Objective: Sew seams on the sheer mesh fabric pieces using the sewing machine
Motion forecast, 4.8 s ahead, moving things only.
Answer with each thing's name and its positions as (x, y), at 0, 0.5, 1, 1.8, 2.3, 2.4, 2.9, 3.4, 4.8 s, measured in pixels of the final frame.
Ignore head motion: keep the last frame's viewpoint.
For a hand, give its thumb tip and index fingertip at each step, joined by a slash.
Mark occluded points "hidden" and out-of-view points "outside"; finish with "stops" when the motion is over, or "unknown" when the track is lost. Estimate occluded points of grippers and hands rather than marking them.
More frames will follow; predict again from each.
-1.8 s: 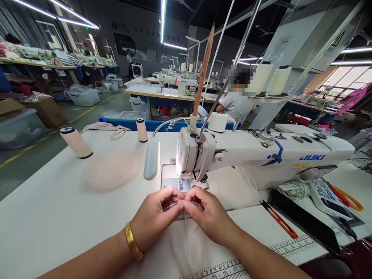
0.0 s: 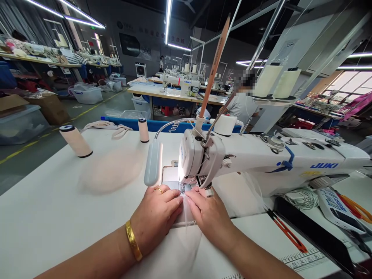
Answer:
sheer pale pink mesh piece: (186, 223) (186, 219) (183, 206) (186, 198) (185, 213) (185, 211) (184, 205) (183, 202) (181, 198)
left hand: (177, 202)/(185, 203) (181, 216)/(183, 208) unknown
right hand: (194, 198)/(185, 197) (194, 202)/(187, 200) (191, 210)/(190, 219) (195, 198)/(190, 206) (189, 226)/(197, 236) (190, 223)/(197, 233) (192, 208)/(192, 214) (194, 209)/(190, 215) (195, 207)/(187, 213)

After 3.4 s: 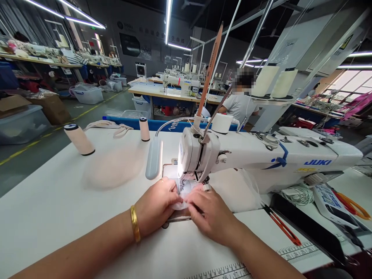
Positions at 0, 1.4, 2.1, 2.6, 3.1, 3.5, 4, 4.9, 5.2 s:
sheer pale pink mesh piece: (183, 198) (180, 194) (178, 193) (183, 208) (183, 207) (184, 200) (183, 200) (183, 193) (183, 194)
left hand: (178, 199)/(180, 209) (172, 193)/(176, 202) (177, 202)/(171, 199) (173, 202)/(173, 213) (176, 203)/(177, 212) (176, 194)/(178, 202) (174, 206)/(174, 220) (176, 191)/(178, 201) (177, 193)/(180, 201)
right hand: (193, 204)/(189, 210) (194, 202)/(186, 208) (191, 202)/(179, 199) (197, 207)/(194, 216) (200, 207)/(192, 211) (202, 201)/(188, 197) (191, 217)/(192, 218) (192, 197)/(182, 198) (189, 198)/(184, 202)

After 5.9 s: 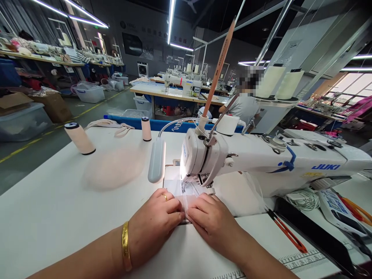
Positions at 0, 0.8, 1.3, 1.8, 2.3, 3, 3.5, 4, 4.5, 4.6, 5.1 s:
sheer pale pink mesh piece: (185, 201) (182, 190) (179, 188) (169, 198) (174, 218) (180, 223) (181, 221) (180, 219) (181, 220) stops
left hand: (179, 211)/(188, 220) (176, 194)/(179, 201) (177, 195)/(175, 188) (169, 193)/(168, 196) (164, 208)/(169, 208) (181, 211)/(176, 204) (186, 208)/(180, 215) (186, 202)/(184, 210) (189, 207)/(188, 208) (189, 206)/(186, 211) (178, 200)/(177, 201)
right hand: (194, 211)/(195, 222) (193, 200)/(183, 197) (194, 198)/(186, 191) (171, 233)/(158, 215) (188, 225)/(179, 234) (182, 212)/(189, 217) (189, 209)/(192, 219) (187, 206)/(187, 206) (190, 204)/(190, 211) (190, 204)/(190, 211) (190, 200)/(192, 208)

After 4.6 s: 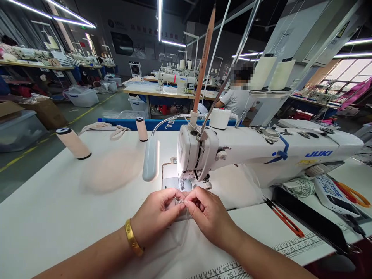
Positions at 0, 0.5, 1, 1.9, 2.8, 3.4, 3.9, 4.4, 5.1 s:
sheer pale pink mesh piece: (180, 217) (182, 218) (184, 208) (182, 202) (181, 192) (183, 200) (183, 197) (181, 193) (179, 188)
left hand: (187, 203)/(185, 207) (177, 197)/(176, 198) (175, 199)/(182, 209) (175, 193)/(180, 199) (175, 193)/(181, 199) (170, 208)/(181, 217) (174, 203)/(185, 208) (174, 195)/(182, 201) (179, 195)/(176, 200)
right hand: (188, 201)/(189, 208) (189, 196)/(191, 204) (192, 197)/(185, 203) (194, 193)/(186, 195) (188, 193)/(184, 199) (199, 207)/(187, 213) (197, 202)/(186, 207) (197, 199)/(182, 200) (198, 193)/(186, 191)

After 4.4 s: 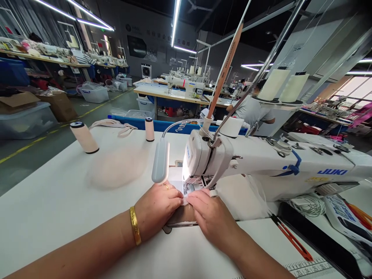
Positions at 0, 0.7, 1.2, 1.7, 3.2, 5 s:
sheer pale pink mesh piece: (184, 197) (182, 191) (191, 202) (194, 205) (187, 194) (172, 171)
orange thread snips: (292, 239) (292, 239) (292, 239) (292, 239) (292, 239) (294, 230)
left hand: (177, 199)/(185, 205) (182, 199)/(179, 204) (176, 195)/(168, 204) (185, 218)/(191, 217) (179, 195)/(185, 199) (165, 165)/(159, 159)
right hand: (200, 205)/(185, 205) (201, 199)/(189, 196) (213, 193)/(206, 196) (209, 201)/(201, 205) (204, 200)/(188, 193) (290, 226)/(281, 228)

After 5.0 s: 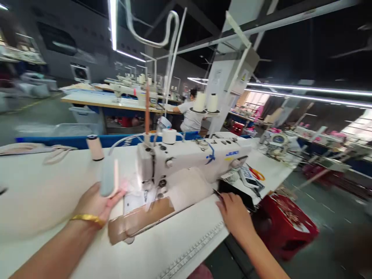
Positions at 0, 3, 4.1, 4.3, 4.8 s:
sheer pale pink mesh piece: (129, 188) (30, 215) (41, 208) stops
sheer pale pink mesh piece: hidden hidden (158, 226) (157, 231) (149, 227)
orange thread snips: (220, 198) hidden (203, 212) stops
left hand: (119, 185)/(111, 181) (5, 192)/(3, 187) (134, 245)/(155, 229) (144, 241)/(159, 233) (128, 254)/(128, 271)
right hand: (219, 196)/(217, 200) (68, 175)/(76, 171) (162, 275)/outside (167, 247)/(158, 246) (169, 211)/(171, 218)

